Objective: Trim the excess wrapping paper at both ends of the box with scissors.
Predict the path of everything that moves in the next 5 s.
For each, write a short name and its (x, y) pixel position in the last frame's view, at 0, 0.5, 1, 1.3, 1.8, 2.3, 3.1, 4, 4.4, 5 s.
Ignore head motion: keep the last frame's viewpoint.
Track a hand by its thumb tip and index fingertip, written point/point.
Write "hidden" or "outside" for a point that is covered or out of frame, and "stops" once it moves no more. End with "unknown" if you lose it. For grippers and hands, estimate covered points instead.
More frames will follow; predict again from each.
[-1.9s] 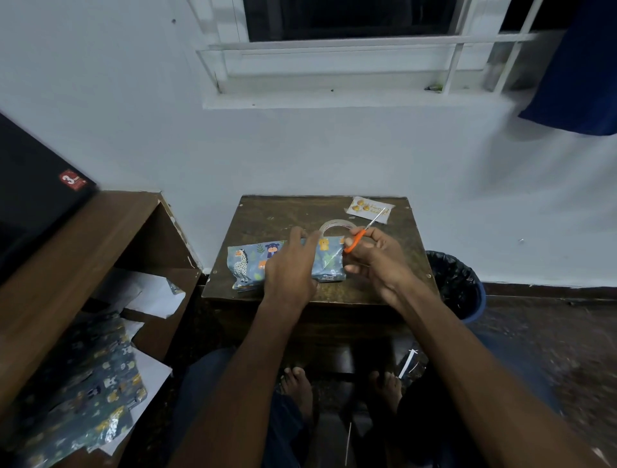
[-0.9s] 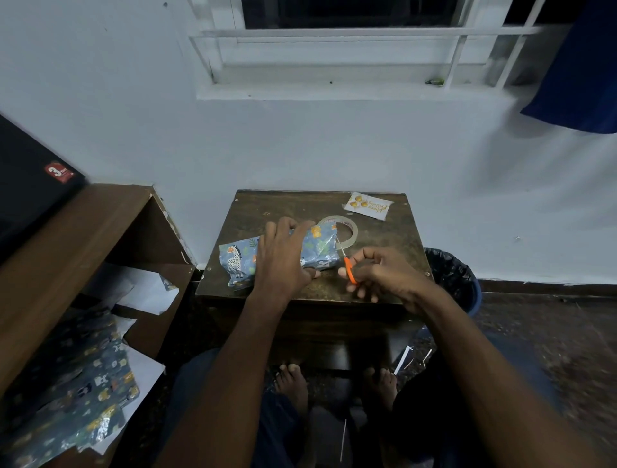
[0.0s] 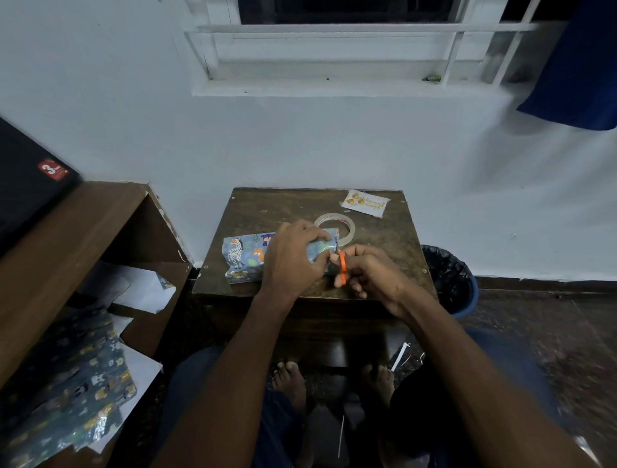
orange-handled scissors: (341, 261) (340, 262) (336, 263) (336, 263) (334, 260) (333, 260) (334, 257) (333, 257) (334, 257) (336, 248)
left hand: (326, 253)/(326, 238) (325, 250)/(326, 244) (324, 249)/(326, 249) (324, 253)/(327, 250) (322, 253)/(328, 250) (322, 254)/(328, 248) (318, 255)/(327, 253) (318, 255)/(327, 253) (320, 255)/(327, 253) (323, 272)/(313, 219)

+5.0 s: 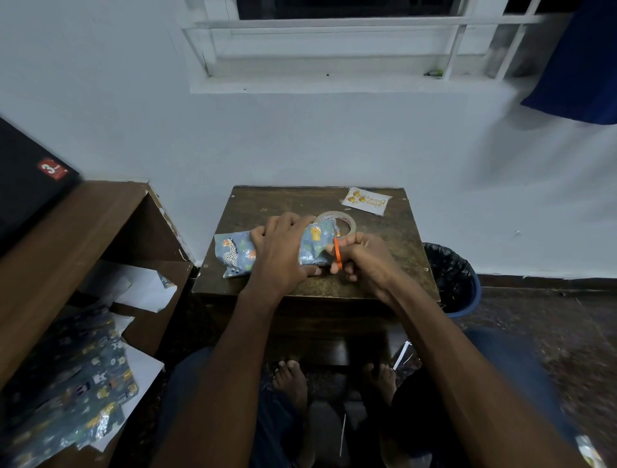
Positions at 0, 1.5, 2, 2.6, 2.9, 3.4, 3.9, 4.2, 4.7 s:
orange-handled scissors: (336, 246) (341, 261) (338, 261) (338, 260) (337, 260) (339, 256) (346, 246) (346, 246) (345, 223)
left hand: (323, 270)/(313, 217) (321, 245)/(326, 245) (317, 246)/(326, 247) (314, 249)/(325, 252) (315, 249)/(326, 249) (319, 251)/(326, 251) (331, 238)/(328, 219) (338, 237)/(337, 230) (320, 196)/(324, 199)
right hand: (327, 248)/(332, 252) (329, 257)/(341, 264) (331, 260)/(337, 263) (328, 255)/(337, 263) (331, 262)/(333, 262) (334, 260)/(333, 265) (347, 253)/(350, 243) (350, 249)/(345, 235) (354, 228)/(350, 219)

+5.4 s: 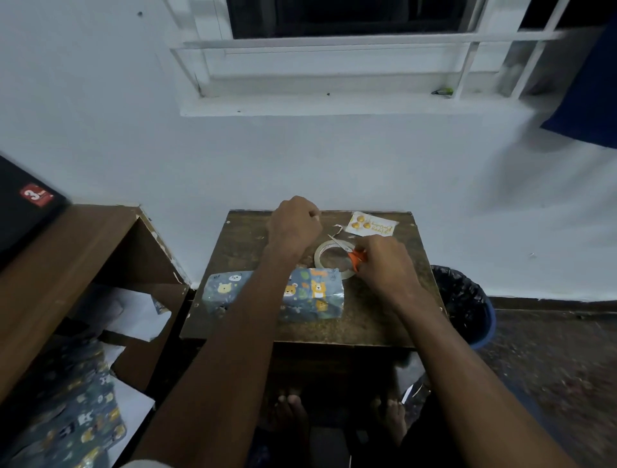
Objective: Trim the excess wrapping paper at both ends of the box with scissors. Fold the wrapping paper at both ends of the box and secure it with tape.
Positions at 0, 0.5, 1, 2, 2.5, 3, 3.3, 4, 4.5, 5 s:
box wrapped in blue patterned paper: (275, 294) (272, 298) (309, 275) (294, 260) (292, 258) (292, 256) (283, 261) (285, 273) (282, 274) (249, 258)
orange-handled scissors: (354, 255) (380, 269) (380, 288) (385, 295) stops
left hand: (309, 216)/(317, 215) (339, 307)/(313, 256) (326, 302)/(314, 254) (315, 296)/(277, 215) (264, 244)/(267, 218) (279, 251)/(284, 244) (274, 246)/(274, 248) (268, 247)/(286, 260) (287, 259)/(278, 234) (230, 248)/(230, 241)
right hand: (354, 256)/(356, 255) (389, 277)/(392, 280) (396, 291)/(396, 291) (296, 261)/(300, 238) (289, 264)/(299, 237) (294, 262)/(307, 261) (285, 271)/(283, 258) (289, 294)/(287, 257) (282, 294)/(281, 258) (257, 308)/(279, 240)

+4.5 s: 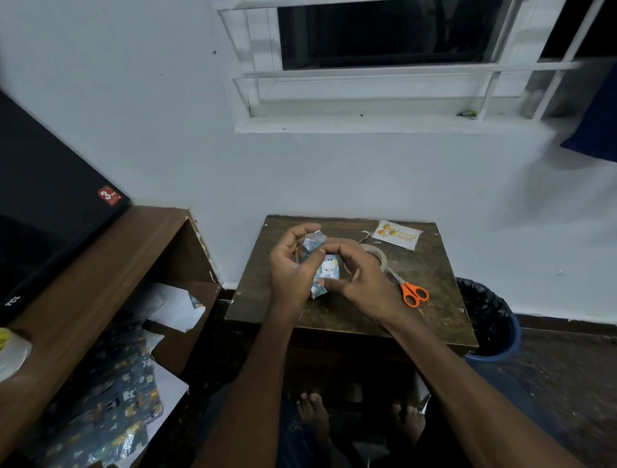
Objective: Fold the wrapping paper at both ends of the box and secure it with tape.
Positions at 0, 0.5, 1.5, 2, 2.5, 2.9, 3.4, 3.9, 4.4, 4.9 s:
box wrapped in blue patterned paper: (319, 264) (291, 250) (321, 243) (323, 246) (316, 248) (321, 255) (331, 260) (332, 258) (324, 259) (324, 255)
left hand: (324, 252)/(317, 231) (275, 241)/(276, 235) (310, 239)/(299, 245) (311, 248)/(326, 236) (306, 245)/(313, 234) (313, 249)/(322, 238) (324, 255)/(330, 244) (319, 255)/(328, 245) (315, 256)/(323, 238) (318, 257)/(325, 230)
right hand: (318, 283)/(319, 251) (297, 292)/(316, 237) (342, 241)/(343, 224) (343, 241)/(331, 233) (335, 252)/(329, 241) (331, 244)/(333, 235) (336, 237)/(336, 240) (351, 230)/(346, 229) (331, 253)/(326, 238) (331, 249)/(329, 235)

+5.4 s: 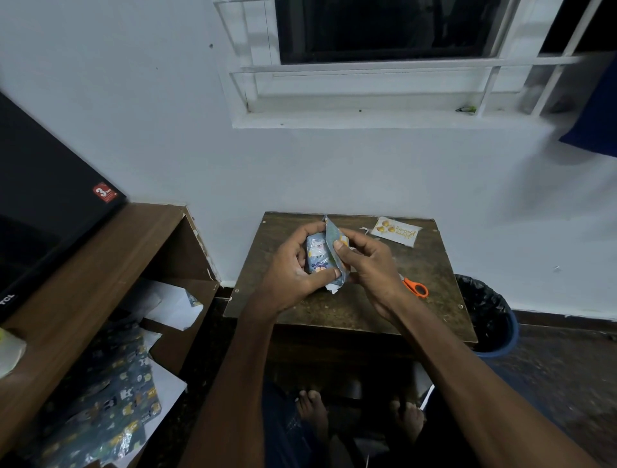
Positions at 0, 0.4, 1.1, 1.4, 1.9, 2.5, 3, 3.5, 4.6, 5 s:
box wrapped in blue patterned paper: (326, 254) (330, 255) (331, 244) (327, 242) (325, 236) (325, 237) (332, 238) (325, 242) (325, 240) (326, 246)
left hand: (337, 272)/(327, 228) (329, 269)/(334, 237) (332, 268)/(342, 249) (328, 260)/(338, 244) (316, 254)/(327, 235) (305, 255)/(324, 233) (326, 257)/(339, 241) (328, 263)/(343, 254) (321, 260)/(328, 243) (333, 267)/(324, 226)
right hand: (336, 243)/(331, 231) (331, 251)/(331, 232) (358, 231)/(339, 227) (356, 233)/(363, 211) (339, 259)/(351, 250) (338, 262)/(344, 253) (349, 262)/(367, 259) (351, 271)/(362, 243) (337, 252)/(337, 245) (335, 256)/(329, 243)

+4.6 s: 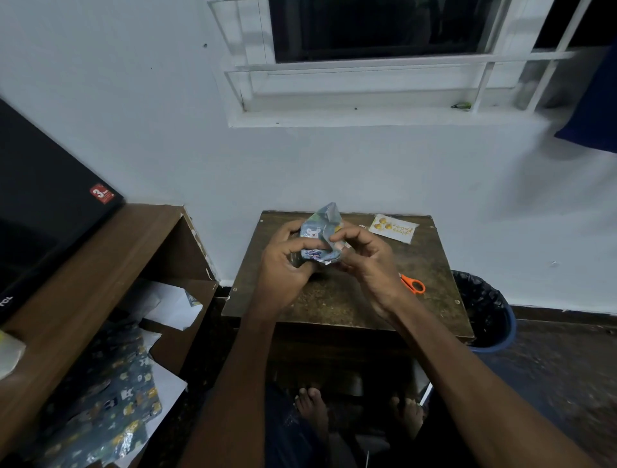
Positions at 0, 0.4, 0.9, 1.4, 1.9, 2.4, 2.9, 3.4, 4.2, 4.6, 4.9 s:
left hand: (318, 258)/(324, 241) (330, 265)/(320, 223) (333, 260)/(318, 246) (338, 260)/(335, 247) (340, 257)/(332, 249) (335, 253)/(330, 249) (332, 243)/(317, 246) (329, 251)/(313, 244) (329, 247)/(318, 235) (326, 246)/(325, 240) (326, 247)/(322, 240)
right hand: (334, 250)/(334, 242) (332, 254)/(326, 241) (336, 251)/(327, 236) (334, 240)/(332, 233) (331, 243)/(330, 234) (332, 243)/(330, 236) (330, 265)/(336, 246) (330, 258)/(328, 250) (333, 251)/(331, 253) (334, 251)/(332, 250) (333, 252)/(347, 240)

